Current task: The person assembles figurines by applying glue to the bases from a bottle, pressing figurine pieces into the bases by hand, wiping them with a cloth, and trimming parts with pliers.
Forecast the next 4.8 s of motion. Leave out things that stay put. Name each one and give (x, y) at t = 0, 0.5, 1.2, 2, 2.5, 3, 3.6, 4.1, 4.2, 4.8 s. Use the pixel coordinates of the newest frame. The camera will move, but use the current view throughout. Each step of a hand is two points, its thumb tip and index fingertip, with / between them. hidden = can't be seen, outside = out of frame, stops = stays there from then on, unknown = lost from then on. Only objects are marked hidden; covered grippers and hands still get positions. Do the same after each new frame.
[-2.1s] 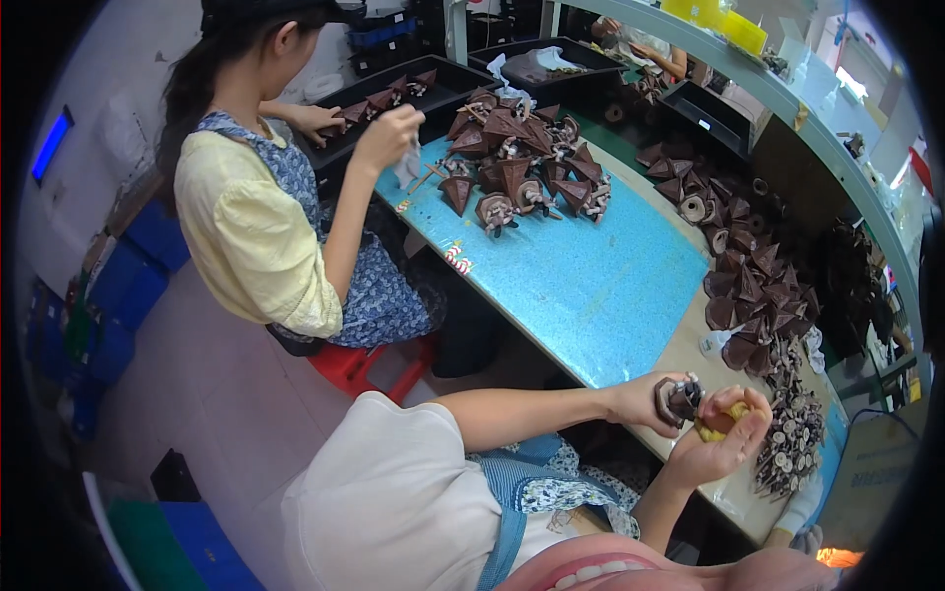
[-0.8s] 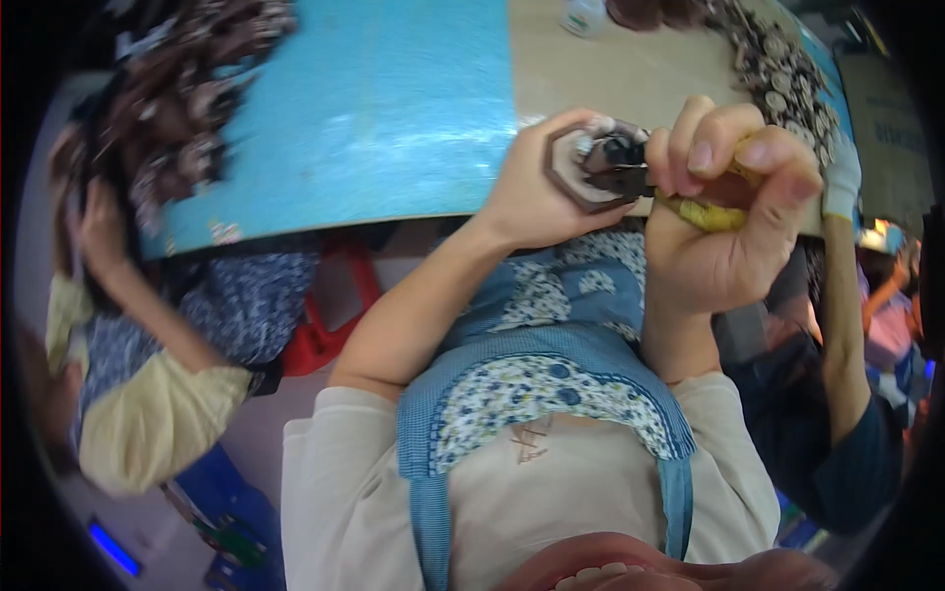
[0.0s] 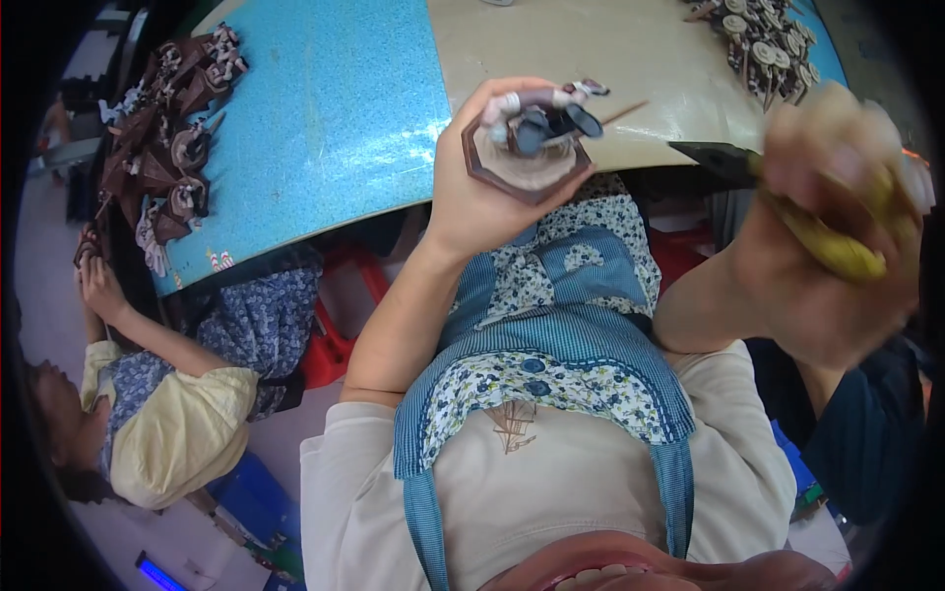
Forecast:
yellow-handled pliers: (790, 199) (696, 174) (689, 120) hidden hidden hidden hidden hidden hidden hidden
assembled figurine on brown base: (529, 143) (574, 224) (293, 66) (218, 94) stops
small white glue bottle: outside outside outside outside outside outside outside outside outside (630, 56)
brown cone-shaped base: hidden hidden outside outside outside outside outside outside (444, 21) (492, 129)
left hand: (591, 179)/(557, 96) (611, 286)/(613, 176) (328, 100)/(276, 49) (403, 78)/(357, 37) (426, 110)/(395, 75) (422, 94)/(397, 58) outside outside (441, 10)/(434, 17) (500, 110)/(523, 114)
right hand: (880, 248)/(810, 108) (631, 239)/(601, 183) (644, 107)/(656, 51) unknown

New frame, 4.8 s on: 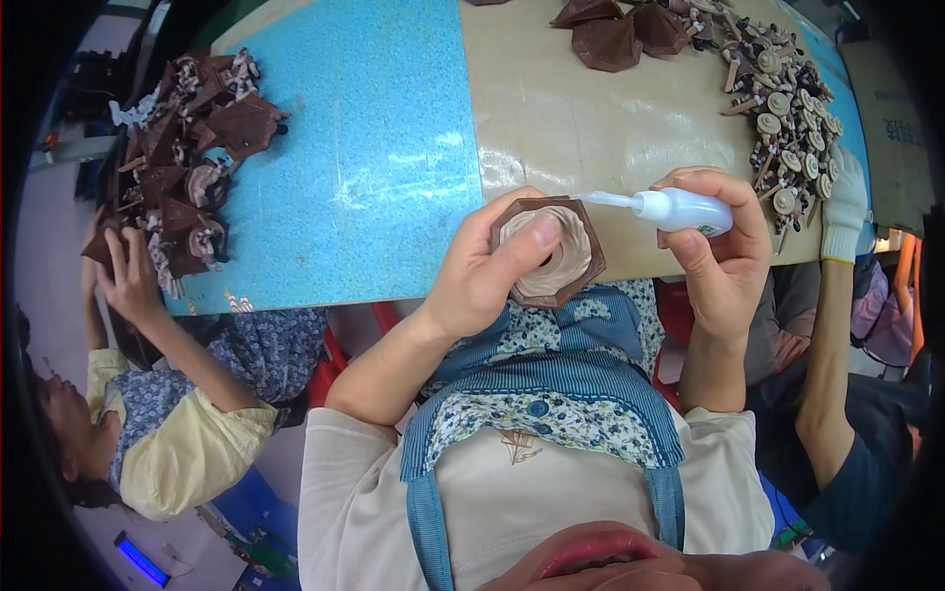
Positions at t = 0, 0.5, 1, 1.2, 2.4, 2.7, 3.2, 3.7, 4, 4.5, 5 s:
small white glue bottle: (684, 211) (630, 293) (626, 302) (626, 306) (628, 302) (657, 179) (544, 61) (535, 63) stops
brown cone-shaped base: (546, 251) (544, 270) (547, 274) (548, 276) (540, 275) (485, 223) (432, 184) (531, 220) (537, 228) (442, 200) (441, 204)
small figurine piece: hidden hidden hidden hidden hidden hidden (792, 204) (770, 197) (678, 209) (665, 217) (669, 224)
left hand: (552, 223)/(566, 214) (584, 339)/(576, 233) unknown
right hand: (664, 240)/(683, 181) (626, 314)/(655, 265) (633, 315)/(641, 279) (636, 314)/(644, 282) (623, 317)/(641, 283) (665, 203)/(679, 158) (551, 87)/(560, 45) (764, 218)/(782, 195) (679, 222)/(701, 191) (655, 228)/(682, 205) (657, 234)/(671, 206)

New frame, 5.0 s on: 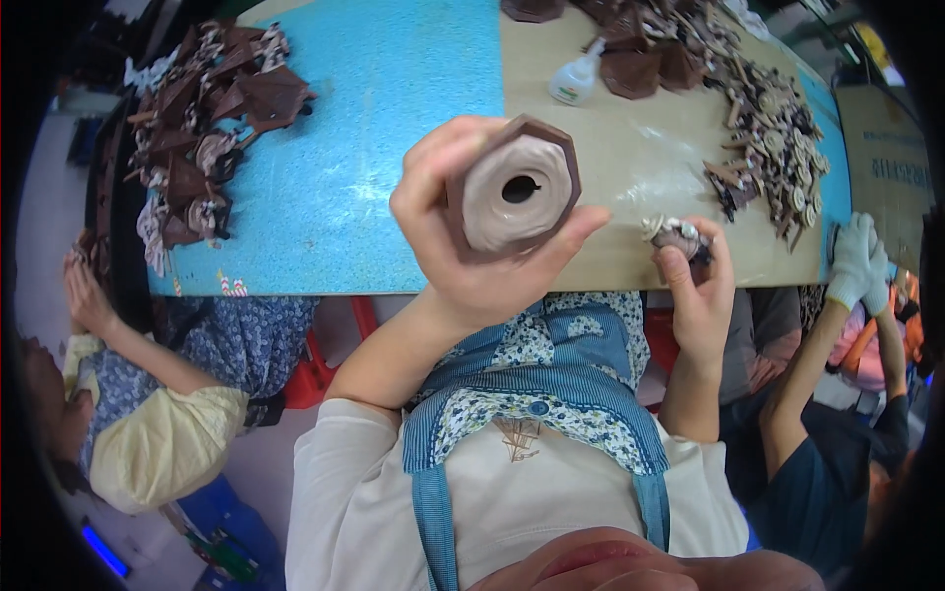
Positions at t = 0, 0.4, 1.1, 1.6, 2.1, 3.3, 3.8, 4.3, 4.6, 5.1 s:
small white glue bottle: (574, 80) (574, 80) (574, 80) (574, 80) (574, 80) (574, 80) (574, 80) (615, 94) (680, 149) (692, 246)
brown cone-shaped base: (515, 191) (564, 249) (589, 269) (607, 285) (604, 292) (596, 313) (484, 223) (284, 51) stops
small figurine piece: (676, 239) (643, 270) (670, 276) (630, 309) (624, 317) (612, 307) (532, 211) (324, 44) stops
brown cone-shaped base: (532, 7) (532, 7) (532, 7) (532, 7) (532, 7) (532, 7) (532, 7) (519, 1) outside (562, 243)
left hand: (599, 231)/(465, 141) (624, 305)/(595, 206) (604, 336)/(603, 226) (620, 339)/(624, 251) (618, 352)/(627, 263) (590, 380)/(635, 297) (500, 268)/(497, 173) (508, 30)/outside (518, 9)/outside (598, 305)/(579, 195)
right hand: (664, 248)/(675, 224) (644, 283)/(631, 247) (644, 294)/(658, 261) (640, 326)/(636, 284) (628, 334)/(624, 297) (645, 325)/(603, 284) (633, 214)/(611, 167) (600, 114)/(601, 78) (663, 161)/(664, 112) (668, 266)/(688, 217)

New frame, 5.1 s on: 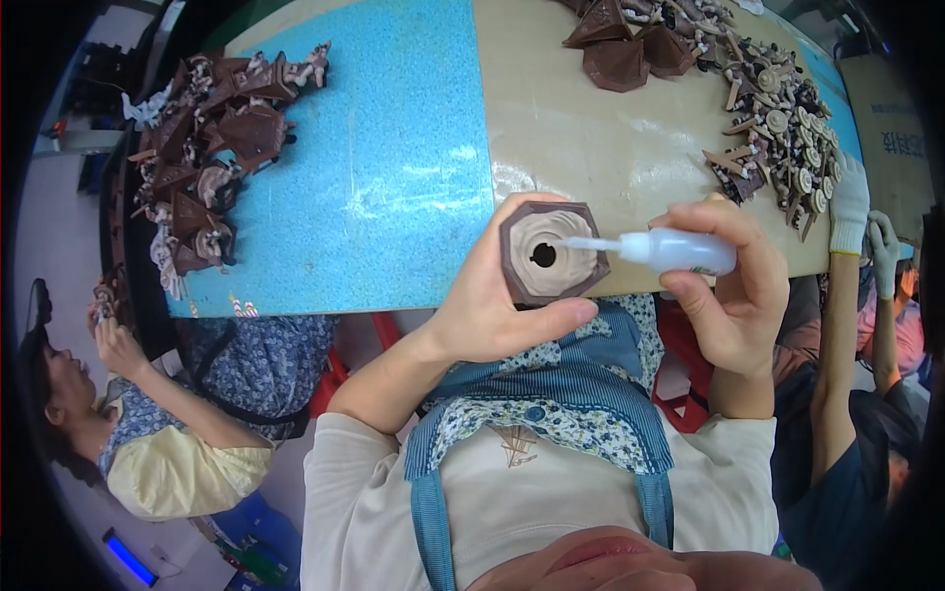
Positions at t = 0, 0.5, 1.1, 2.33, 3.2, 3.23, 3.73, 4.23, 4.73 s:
small white glue bottle: (682, 251) (648, 294) (674, 227) (544, 75) stops
brown cone-shaped base: (551, 253) (557, 274) (537, 259) (551, 246) (520, 244) (519, 245) (557, 251) (601, 267) (595, 286)
small figurine piece: hidden hidden hidden (712, 187) (612, 255) (611, 255) (675, 254) (626, 286) (622, 303)
left hand: (590, 315)/(567, 202) (598, 328)/(581, 236) (577, 314)/(548, 215) (584, 253)/(501, 231) (586, 295)/(548, 198) (588, 296)/(552, 207) (599, 316)/(573, 212) (618, 323)/(611, 227) (618, 348)/(621, 248)
right hand: (660, 272)/(678, 220) (645, 306)/(652, 273) (663, 251)/(683, 181) (689, 192)/(717, 191) (633, 251)/(602, 238) (629, 257)/(600, 243) (648, 281)/(660, 236) (636, 304)/(625, 263) (621, 314)/(611, 280)

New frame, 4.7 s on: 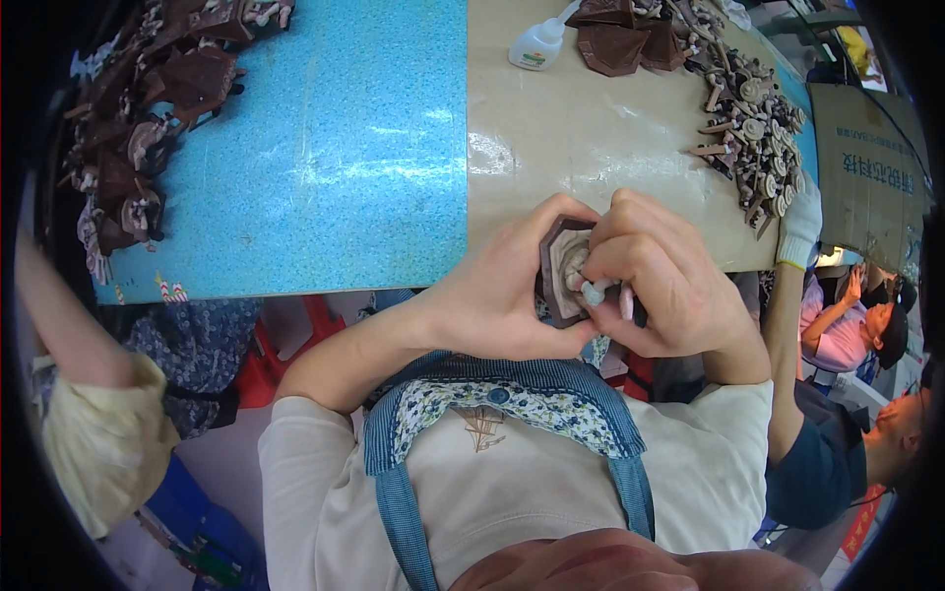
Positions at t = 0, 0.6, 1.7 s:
small white glue bottle: (537, 44) (537, 44) (687, 214)
brown cone-shaped base: (569, 270) (371, 77) (228, 128)
small figurine piece: (602, 291) (432, 47) (262, 83)
left hand: (589, 335)/(597, 232) (394, 128)/(356, 44) (573, 258)/(546, 147)
right hand: (596, 301)/(598, 268) (598, 127)/(602, 54) (665, 231)/(688, 179)

